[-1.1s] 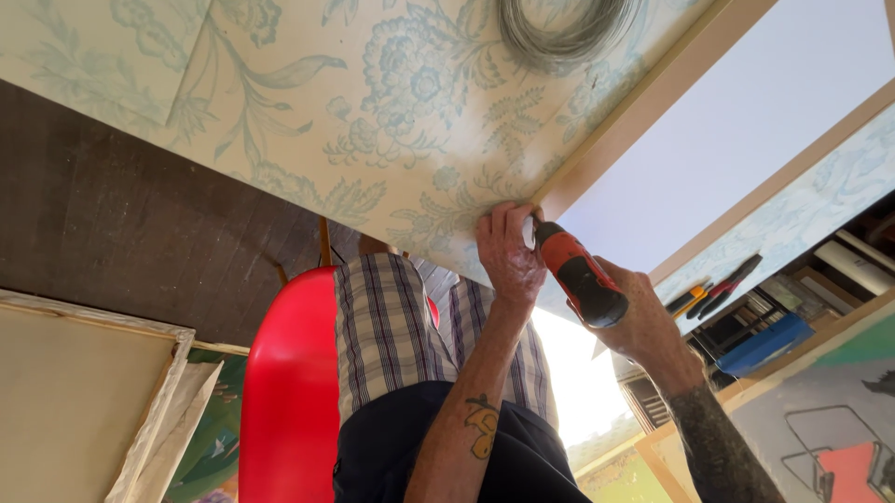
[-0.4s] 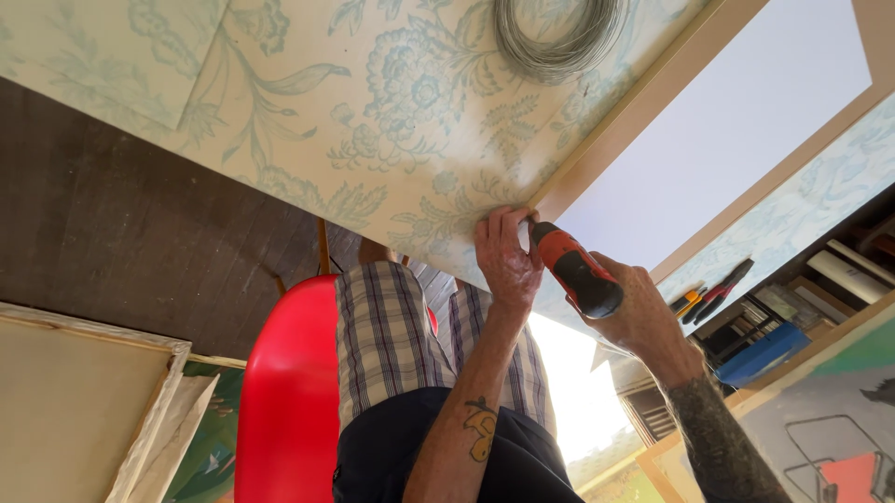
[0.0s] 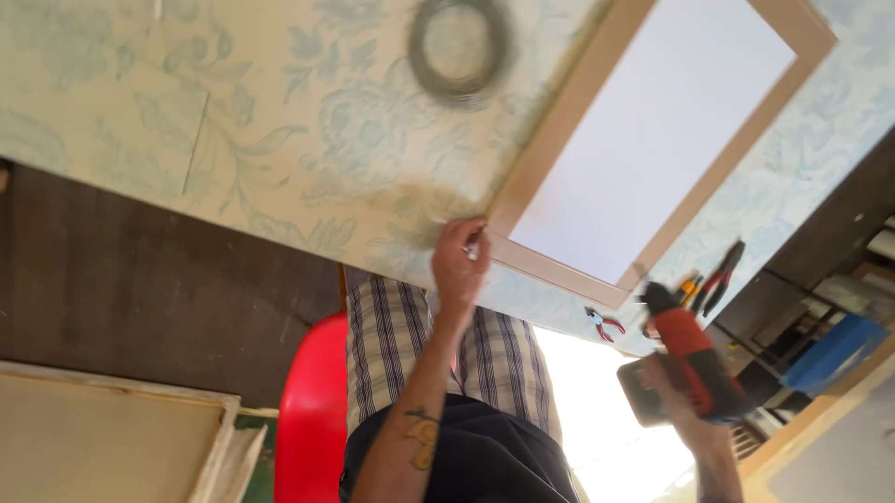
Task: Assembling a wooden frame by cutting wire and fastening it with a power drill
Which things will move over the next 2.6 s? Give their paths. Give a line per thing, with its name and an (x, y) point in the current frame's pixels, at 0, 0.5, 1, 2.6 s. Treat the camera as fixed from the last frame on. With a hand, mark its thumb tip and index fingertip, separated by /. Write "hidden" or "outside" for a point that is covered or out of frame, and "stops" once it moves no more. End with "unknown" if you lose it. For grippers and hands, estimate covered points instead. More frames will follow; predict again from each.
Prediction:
red and black power drill: (685, 356) (852, 282) (855, 226) outside
wooden frame with white panel: (652, 137) (652, 137) (652, 137) (740, 221)
left hand: (484, 233)/(485, 222) (504, 232)/(500, 221) (519, 274)/(525, 254) (560, 136)/(566, 115)
right hand: (647, 361)/(656, 372) (816, 280)/(856, 263) (829, 220)/(858, 215) outside

